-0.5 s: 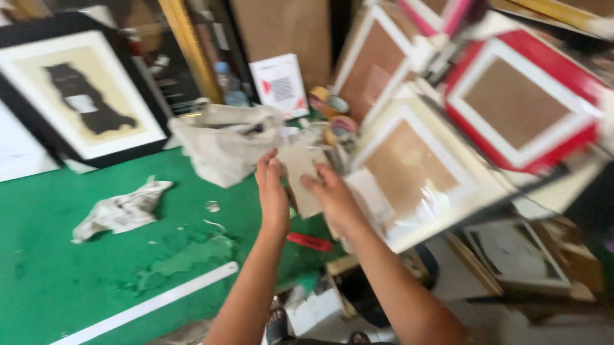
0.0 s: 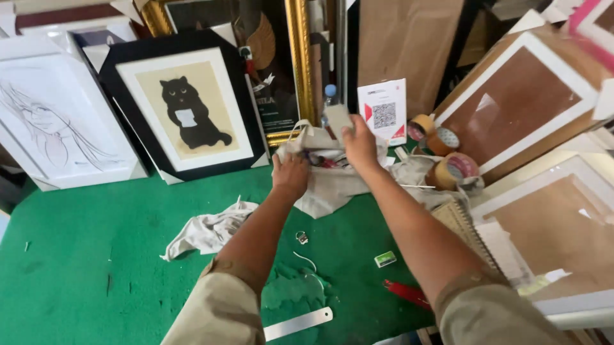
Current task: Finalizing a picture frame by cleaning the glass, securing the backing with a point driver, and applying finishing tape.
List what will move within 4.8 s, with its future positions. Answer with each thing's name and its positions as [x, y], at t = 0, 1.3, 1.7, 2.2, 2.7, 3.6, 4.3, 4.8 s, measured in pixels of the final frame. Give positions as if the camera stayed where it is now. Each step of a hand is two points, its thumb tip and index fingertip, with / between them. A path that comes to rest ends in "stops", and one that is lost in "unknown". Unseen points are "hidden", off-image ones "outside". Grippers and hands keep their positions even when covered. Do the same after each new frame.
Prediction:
long metal ruler: [296, 325] outside outside outside outside outside hidden hidden
left hand: [305, 174]/[303, 166] outside outside outside outside outside outside outside
right hand: [344, 128]/[348, 117] [366, 333]/[372, 321] outside outside outside outside outside outside/[275, 323]

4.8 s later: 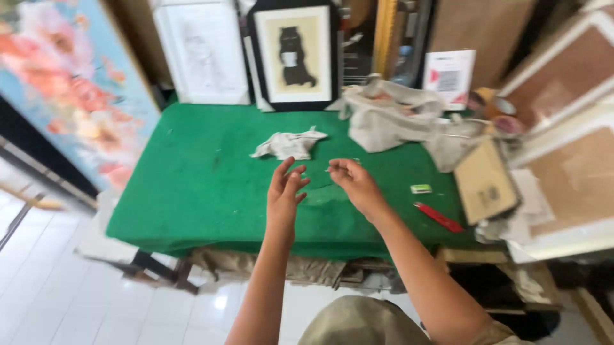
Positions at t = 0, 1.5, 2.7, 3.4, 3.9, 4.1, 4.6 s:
small cardboard square: hidden [284, 148] [290, 143] [273, 159] [180, 158] [180, 158] [167, 182]
small shiny metal piece: [354, 163] [354, 163] [366, 138] hidden hidden hidden hidden
curved white string scrap: hidden [346, 165] [246, 168] [246, 168] [242, 165] [217, 184] [200, 203]
thin white string scrap: [241, 168] [241, 168] [241, 168] [241, 168] [241, 168] [241, 168] [225, 176]
left hand: [295, 175]/[291, 159] [311, 170]/[309, 163] [305, 170]/[300, 156] [288, 186]/[287, 171] [245, 211]/[240, 197] [197, 223]/[177, 223] [205, 204]/[185, 197]
right hand: [332, 173]/[330, 163] [345, 175]/[357, 166] [363, 131]/[368, 130] [298, 185]/[311, 166] [251, 171]/[258, 158] [217, 224]/[212, 206] [215, 209]/[203, 195]

